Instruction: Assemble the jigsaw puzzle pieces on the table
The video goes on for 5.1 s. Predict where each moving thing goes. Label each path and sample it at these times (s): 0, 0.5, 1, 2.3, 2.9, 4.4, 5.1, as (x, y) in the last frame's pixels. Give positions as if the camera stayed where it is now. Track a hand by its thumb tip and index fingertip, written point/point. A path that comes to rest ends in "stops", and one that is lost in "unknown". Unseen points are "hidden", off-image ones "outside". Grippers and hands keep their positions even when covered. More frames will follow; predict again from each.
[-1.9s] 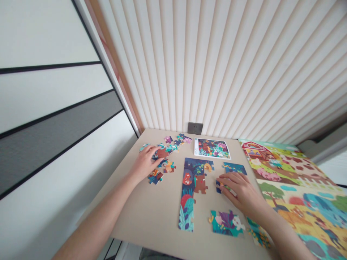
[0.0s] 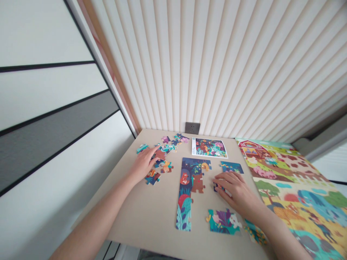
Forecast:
brown tree-trunk puzzle piece: (160, 155) (151, 152) (154, 160) (158, 159) (172, 165) (196, 197) (196, 187)
left hand: (157, 157)/(160, 146) (148, 155)/(149, 145) (152, 163)/(157, 154) (154, 161)/(159, 154) (168, 166)/(166, 165) (190, 205)/(195, 188) (190, 197)/(187, 186)
right hand: (219, 187)/(213, 183) (219, 188)/(212, 183) (219, 189)/(212, 185) (218, 189)/(213, 185) (218, 187)/(211, 183) (205, 199)/(195, 184) (205, 195)/(199, 177)

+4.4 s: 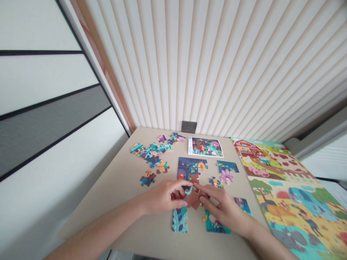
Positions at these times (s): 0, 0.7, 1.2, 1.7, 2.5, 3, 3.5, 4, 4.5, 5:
brown tree-trunk puzzle piece: (193, 198) (193, 188) (193, 187) (193, 188) (199, 197) (197, 200) (197, 198) (198, 203) (197, 204) (195, 206)
left hand: (187, 206)/(192, 188) (186, 198)/(184, 187) (183, 190)/(185, 187) (184, 191)/(185, 187) (179, 186)/(183, 184) (181, 198)/(186, 194) (180, 198)/(185, 194) (181, 198)/(184, 195) stops
right hand: (202, 200)/(192, 185) (202, 196)/(197, 178) (204, 195)/(197, 180) (204, 197)/(198, 181) (209, 206)/(201, 197) (207, 207)/(199, 204) (208, 205)/(199, 205) (207, 201)/(199, 206) (205, 197)/(196, 195) (203, 217)/(195, 202)

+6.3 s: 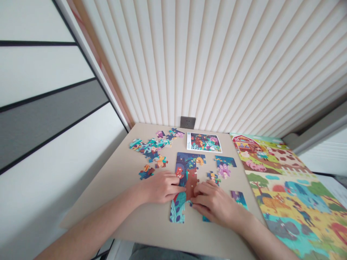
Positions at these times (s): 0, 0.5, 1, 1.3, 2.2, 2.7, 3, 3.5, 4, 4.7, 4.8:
turquoise leafy puzzle piece: (135, 144) (135, 144) (135, 144) (135, 144) (131, 143) (132, 138) (135, 135) stops
blue puzzle piece with pale leaves: hidden hidden hidden hidden (145, 148) (145, 148) (145, 148) (146, 149) (147, 156) (149, 161) (149, 161)
left hand: (179, 195)/(185, 192) (175, 195)/(182, 192) (136, 198)/(140, 193) (135, 196)/(140, 189) (131, 144)/(134, 140) (133, 138)/(135, 139) (139, 141)/(142, 140) (140, 146)/(148, 144) (142, 151)/(143, 155) (143, 153)/(144, 154) (144, 152)/(146, 148)
right hand: (195, 206)/(192, 205) (221, 170)/(219, 173) (215, 176)/(213, 180) (216, 174)/(215, 180) (215, 174)/(212, 176) (214, 175)/(212, 177) (214, 175)/(212, 177) (213, 176)/(211, 178) stops

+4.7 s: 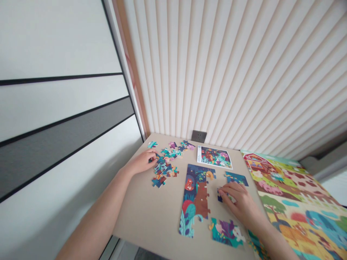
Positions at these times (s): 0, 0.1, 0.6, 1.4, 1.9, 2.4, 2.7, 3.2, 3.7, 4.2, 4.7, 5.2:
blue puzzle piece with pale leaves: (161, 168) (161, 168) (161, 168) (159, 169) (158, 170) hidden hidden hidden hidden hidden hidden (152, 172)
dark blue puzzle piece: (165, 164) (165, 164) (165, 164) (165, 164) (165, 164) (167, 167) (167, 164) (171, 162) (177, 165) (178, 165) (180, 169) (180, 169)
left hand: (157, 161)/(157, 162) (157, 160)/(159, 157) (160, 160)/(163, 155) (167, 165)/(169, 159) (161, 175)/(167, 168) (165, 179)/(164, 171) (168, 170)/(167, 164) (172, 165)/(173, 159) (172, 166)/(177, 161) (172, 166)/(177, 161) (166, 160)/(170, 157) (156, 157)/(152, 153)

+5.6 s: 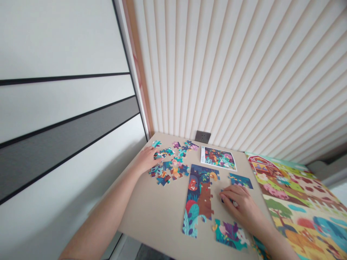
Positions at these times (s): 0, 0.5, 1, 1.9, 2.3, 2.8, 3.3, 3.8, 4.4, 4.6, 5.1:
teal and orange puzzle piece: (153, 154) (152, 154) (150, 149) (165, 153) (158, 151) (159, 151) (162, 153) (163, 157) (162, 157) (161, 157) (160, 156)
left hand: (162, 159)/(160, 153) (155, 159)/(153, 152) (152, 153)/(149, 145) (167, 157)/(164, 149) (162, 155)/(159, 145) (163, 156)/(159, 146) (165, 156)/(163, 148) (166, 163)/(165, 154) (165, 160)/(167, 154) (170, 163)/(174, 157) (176, 168)/(180, 166)

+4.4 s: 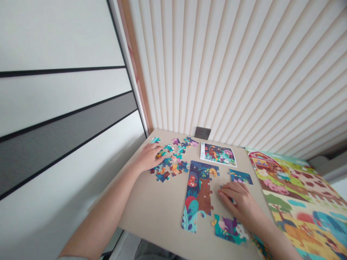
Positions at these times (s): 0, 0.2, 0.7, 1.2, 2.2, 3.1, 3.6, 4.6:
left hand: (164, 157)/(166, 151) (169, 159)/(173, 154) (175, 165)/(179, 163) (182, 161)/(186, 154) (169, 148)/(174, 146) (158, 144)/(161, 141) (154, 147)/(156, 145) (153, 146)/(153, 150)

